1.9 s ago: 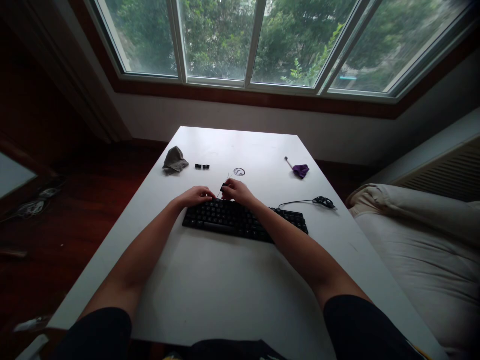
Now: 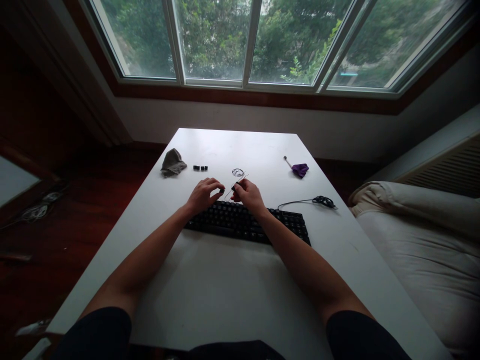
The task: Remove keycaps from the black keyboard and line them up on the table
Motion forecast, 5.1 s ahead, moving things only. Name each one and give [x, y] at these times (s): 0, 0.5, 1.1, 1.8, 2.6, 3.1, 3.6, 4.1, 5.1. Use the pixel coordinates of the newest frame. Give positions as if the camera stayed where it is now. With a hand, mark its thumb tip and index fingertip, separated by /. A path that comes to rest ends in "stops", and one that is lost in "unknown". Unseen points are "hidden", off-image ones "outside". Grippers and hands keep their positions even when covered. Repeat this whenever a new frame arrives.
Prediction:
wire keycap puller: [234, 187] [248, 203] [246, 203] [246, 203] [246, 203] [242, 188] [226, 187] [225, 188] [225, 193]
black keycap: [221, 191] [213, 169] stops
left hand: [221, 193]/[224, 190] [212, 171]/[214, 170] [212, 170]/[213, 167] [211, 169]/[212, 167] [211, 169]/[212, 166] [220, 187]/[221, 188] [219, 200]/[221, 202] [220, 200]/[222, 202] [220, 204]/[222, 203]
right hand: [233, 185]/[236, 188] [247, 202]/[249, 205] [245, 203]/[247, 206] [245, 203]/[246, 206] [246, 202]/[247, 206] [242, 189]/[242, 188] [226, 191]/[224, 190] [226, 193]/[225, 192] [226, 197]/[224, 196]

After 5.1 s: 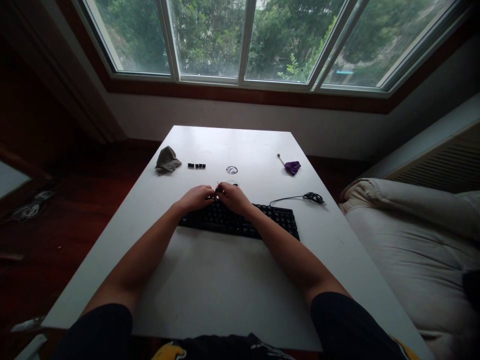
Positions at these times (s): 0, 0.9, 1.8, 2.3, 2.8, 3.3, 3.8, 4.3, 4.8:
wire keycap puller: [218, 190] [220, 186] [230, 184] [231, 185] [229, 213] [227, 217] [227, 217] [234, 206] [229, 184]
black keycap: hidden hidden [225, 193] [225, 192] [206, 163] stops
left hand: [213, 201]/[215, 200] [217, 197]/[217, 197] [223, 197]/[226, 191] [225, 194]/[228, 191] [207, 166]/[210, 164] [210, 166]/[211, 165] [211, 166]/[213, 164] [214, 170]/[216, 170] [218, 198]/[221, 200]
right hand: [218, 194]/[217, 193] [221, 188]/[219, 188] [230, 181]/[232, 183] [229, 184]/[231, 185] [229, 216]/[229, 216] [226, 220]/[226, 220] [225, 220]/[225, 220] [234, 208]/[233, 209] [228, 187]/[227, 188]

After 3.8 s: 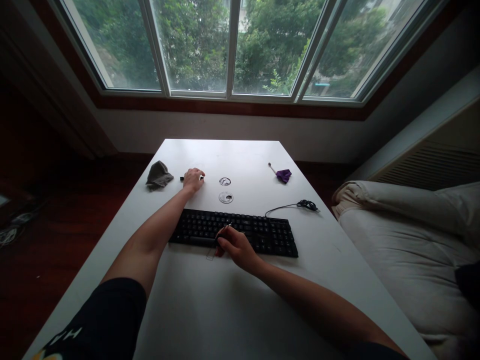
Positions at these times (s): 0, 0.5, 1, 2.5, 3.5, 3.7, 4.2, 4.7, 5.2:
wire keycap puller: [220, 235] [227, 223] [221, 199] [220, 199] [217, 203] [216, 204] [220, 200] [226, 197] [227, 197]
left hand: [203, 180]/[205, 178] [206, 184]/[208, 184] [211, 213]/[215, 215] [214, 215]/[216, 214] [213, 216]/[215, 214] [213, 215]/[215, 214] [215, 212]/[218, 212] [218, 210]/[221, 200] [219, 210]/[223, 208]
right hand: [218, 240]/[218, 239] [226, 226]/[226, 225] [221, 203]/[219, 203] [221, 201]/[221, 202] [216, 207]/[216, 207] [215, 209]/[215, 208] [221, 200]/[221, 202] [225, 196]/[226, 199] [226, 196]/[226, 199]

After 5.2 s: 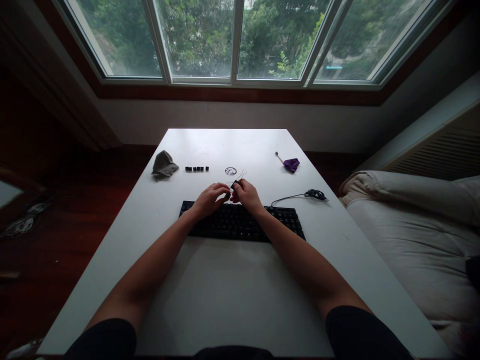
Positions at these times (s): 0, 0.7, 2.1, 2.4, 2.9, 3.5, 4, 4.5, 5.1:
wire keycap puller: [235, 185] [247, 207] [238, 188] [228, 189] [228, 198] [236, 187] [240, 186] [243, 186] [257, 180]
black keycap: [227, 195] [213, 176] [212, 169] stops
black keycap: hidden hidden hidden hidden hidden [230, 199] [233, 197] [237, 196] [229, 188]
left hand: [227, 198]/[231, 196] [213, 179]/[216, 177] [221, 204]/[224, 204] [220, 205]/[222, 206] [222, 206]/[225, 205] [228, 201]/[230, 202] [234, 200]/[236, 193] [235, 199]/[239, 195] [228, 192]/[231, 189]
right hand: [234, 184]/[234, 187] [245, 206]/[244, 208] [236, 192]/[235, 192] [228, 192]/[226, 192] [227, 202]/[226, 202] [235, 190]/[236, 190] [239, 186]/[241, 187] [241, 185]/[244, 187] [255, 179]/[257, 182]

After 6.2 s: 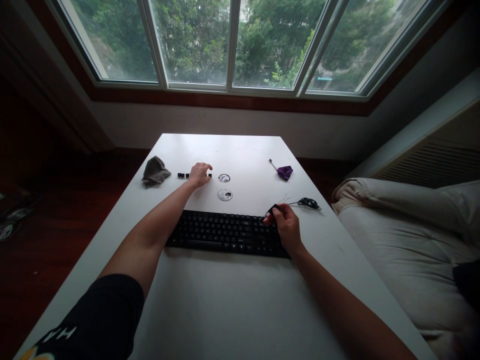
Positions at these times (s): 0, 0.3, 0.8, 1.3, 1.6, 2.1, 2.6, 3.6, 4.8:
wire keycap puller: [273, 210] [268, 209] [233, 199] [231, 197] [226, 202] [228, 207] [232, 201] [230, 206] [237, 197]
left hand: [210, 177]/[212, 171] [213, 180]/[215, 175] [220, 216]/[223, 212] [223, 217]/[224, 214] [223, 217]/[224, 216] [223, 218]/[224, 215] [223, 218]/[224, 216] [223, 215]/[225, 213] [227, 214]/[231, 211]
right hand: [274, 208]/[274, 210] [269, 208]/[268, 211] [235, 202]/[234, 200] [230, 199]/[229, 199] [226, 206]/[224, 205] [227, 212]/[225, 210] [229, 206]/[230, 204] [228, 209]/[227, 207] [234, 198]/[238, 197]

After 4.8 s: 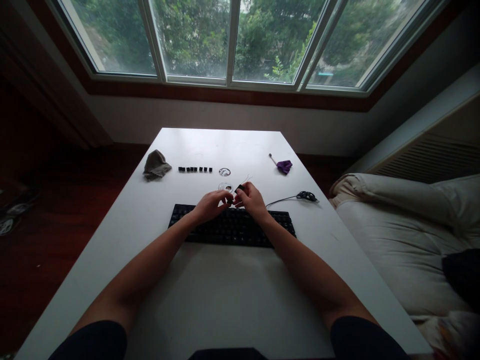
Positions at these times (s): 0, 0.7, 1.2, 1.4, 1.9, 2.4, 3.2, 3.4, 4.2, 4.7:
wire keycap puller: [239, 189] [285, 201] [293, 207] [291, 207] [290, 207] [289, 207] [289, 207] [289, 207] [272, 207] [257, 201]
black keycap: [231, 201] [215, 173] [218, 165] [217, 167] [216, 168] [215, 168] stops
left hand: [229, 205]/[234, 202] [216, 176]/[217, 174] [218, 169]/[220, 167] [217, 170]/[219, 168] [217, 170]/[219, 168] [216, 171]/[217, 168] [213, 170]/[217, 166] [213, 170]/[217, 166] [221, 203]/[225, 200] [213, 215]/[226, 211]
right hand: [236, 189]/[240, 189] [282, 201]/[285, 202] [290, 206]/[293, 207] [290, 207]/[292, 208] [288, 207]/[291, 207] [288, 207]/[291, 207] [288, 207]/[291, 207] [288, 207]/[291, 207] [271, 209]/[273, 208] [256, 201]/[258, 201]

